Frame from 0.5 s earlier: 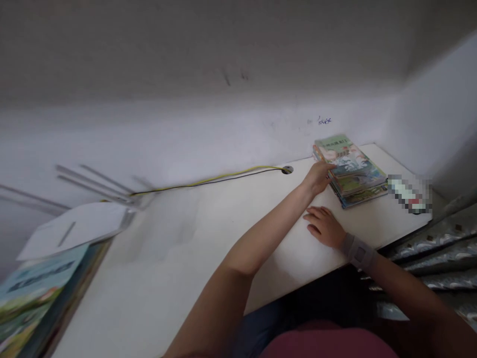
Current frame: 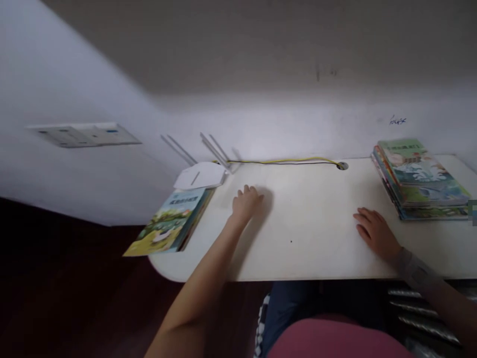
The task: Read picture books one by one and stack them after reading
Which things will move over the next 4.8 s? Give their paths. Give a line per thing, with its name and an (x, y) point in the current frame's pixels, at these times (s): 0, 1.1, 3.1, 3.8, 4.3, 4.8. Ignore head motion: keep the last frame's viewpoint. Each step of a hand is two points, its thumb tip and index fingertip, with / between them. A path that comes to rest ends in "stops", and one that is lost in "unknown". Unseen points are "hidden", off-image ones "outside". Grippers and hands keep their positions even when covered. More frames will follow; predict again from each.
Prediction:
blue picture book with crab cover: (168, 220) (168, 220) (211, 207) (334, 212) (329, 212) (285, 212)
clear plastic book cover: (253, 191) (280, 209) (291, 220) (289, 218) (285, 218) (269, 218)
left hand: (264, 195)/(259, 192) (276, 223)/(280, 214) (215, 229)/(213, 231) (311, 239)/(312, 226) (261, 231)/(268, 213) (256, 239)/(269, 223)
right hand: (359, 226)/(353, 217) (333, 224)/(329, 201) (343, 245)/(344, 227) (338, 234)/(339, 219) (334, 236)/(335, 222) (292, 239)/(284, 219)

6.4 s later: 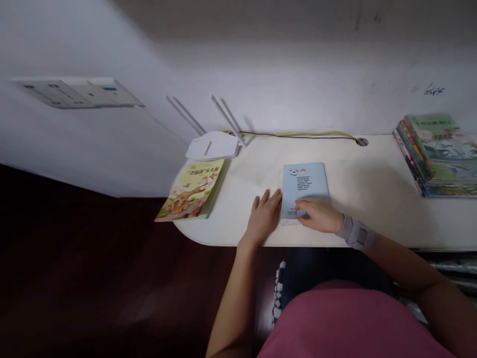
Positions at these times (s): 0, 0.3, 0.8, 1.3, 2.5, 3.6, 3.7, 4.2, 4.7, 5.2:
blue picture book with crab cover: (305, 192) (305, 191) (324, 189) (316, 190) (320, 193) (323, 188) (324, 189) (327, 188) stops
clear plastic book cover: (280, 193) (280, 193) (280, 193) (280, 193) (280, 193) (280, 193) (280, 193) (280, 193) (287, 186) (290, 184)
left hand: (279, 205)/(284, 193) (278, 204)/(280, 190) (348, 210)/(362, 194) (344, 210)/(353, 196) (348, 215)/(358, 203) unknown
right hand: (301, 217)/(295, 215) (321, 202)/(321, 208) (363, 208)/(359, 211) (364, 218)/(364, 199) (363, 219)/(365, 198) (365, 204)/(363, 184) (365, 204)/(363, 184) (365, 204)/(364, 184) (337, 214)/(331, 192) (325, 221)/(320, 195)

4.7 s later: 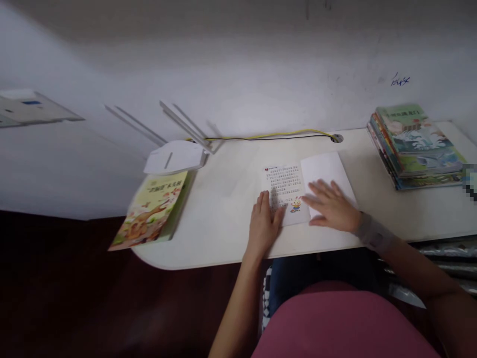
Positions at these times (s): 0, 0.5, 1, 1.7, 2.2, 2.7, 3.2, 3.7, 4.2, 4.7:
blue picture book with crab cover: (304, 191) (305, 192) (310, 189) (313, 190) (315, 191) (310, 185) (350, 192) (351, 190) (352, 189) (346, 194)
clear plastic book cover: (257, 196) (262, 193) (264, 192) (266, 191) (264, 194) (276, 181) (300, 192) (302, 200) (301, 196) (299, 195)
left hand: (280, 209)/(268, 192) (285, 212)/(269, 194) (285, 213)/(270, 196) (286, 212)/(271, 198) (272, 208)/(257, 193) (279, 187)/(270, 177) (279, 199)/(270, 182) (315, 212)/(311, 191) (344, 222)/(330, 198) (307, 206)/(301, 189)
right hand: (313, 220)/(306, 197) (301, 228)/(295, 201) unknown

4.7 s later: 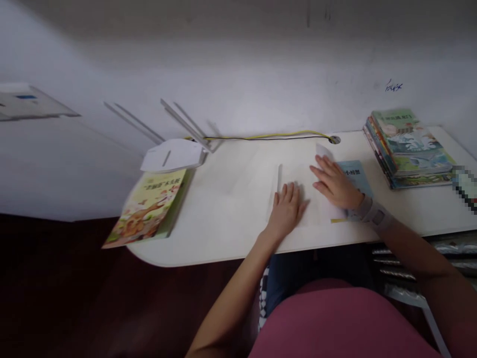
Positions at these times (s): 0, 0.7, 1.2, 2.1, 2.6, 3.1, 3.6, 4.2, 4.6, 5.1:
blue picture book with crab cover: (343, 191) (332, 191) (336, 193) (336, 194) (331, 195) (332, 194) (331, 194) (328, 193) stops
clear plastic book cover: (298, 193) (291, 190) (293, 189) (293, 191) (291, 191) (289, 193) (287, 193) (287, 192) (284, 197) (282, 199)
left hand: (306, 204)/(299, 188) (309, 211)/(297, 194) (314, 213)/(296, 194) (315, 215)/(298, 193) (313, 215)/(298, 192) (311, 220)/(297, 196) (310, 219)/(296, 193) (311, 220)/(297, 194) (291, 219)/(273, 195) (289, 221)/(273, 203)
right hand: (315, 184)/(309, 169) (305, 182)/(299, 169) (316, 174)/(314, 163) (311, 175)/(311, 164) (312, 196)/(313, 172) (311, 196)/(313, 175) (313, 193)/(319, 169) (310, 192)/(314, 170) (310, 201)/(315, 174) (309, 197)/(314, 175)

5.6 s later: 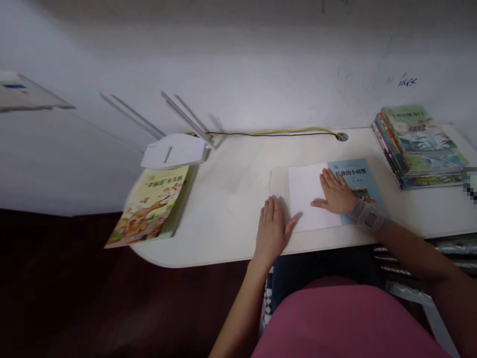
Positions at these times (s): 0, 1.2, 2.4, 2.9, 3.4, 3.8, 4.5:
blue picture book with crab cover: (334, 194) (332, 194) (334, 194) (335, 193) (357, 181) (353, 187) (351, 186)
clear plastic book cover: (288, 197) (295, 199) (300, 195) (309, 192) (358, 181) (354, 187) (352, 186)
left hand: (294, 219)/(278, 199) (306, 235)/(292, 209) (295, 229)/(289, 211) (302, 213)/(295, 196) (378, 208)/(380, 183) (383, 224)/(376, 195) (376, 211)/(372, 193)
right hand: (309, 203)/(319, 175) (284, 201)/(280, 182) (277, 162)/(276, 153) (282, 153)/(283, 145) (370, 167)/(365, 145) (370, 178)/(367, 163) (344, 165)/(340, 155)

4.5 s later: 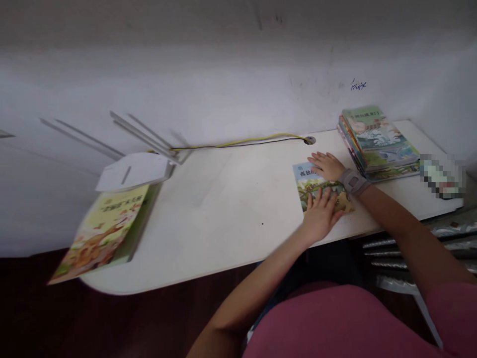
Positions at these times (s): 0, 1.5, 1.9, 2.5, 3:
blue picture book with crab cover: (321, 189) (370, 120) (375, 129) (372, 127) (372, 127)
clear plastic book cover: (321, 189) (370, 120) (376, 129) (372, 127) (372, 127)
left hand: (341, 211)/(337, 194) (352, 140)/(348, 131) (367, 140)/(363, 129) (309, 164)/(311, 154) (207, 195)/(203, 191)

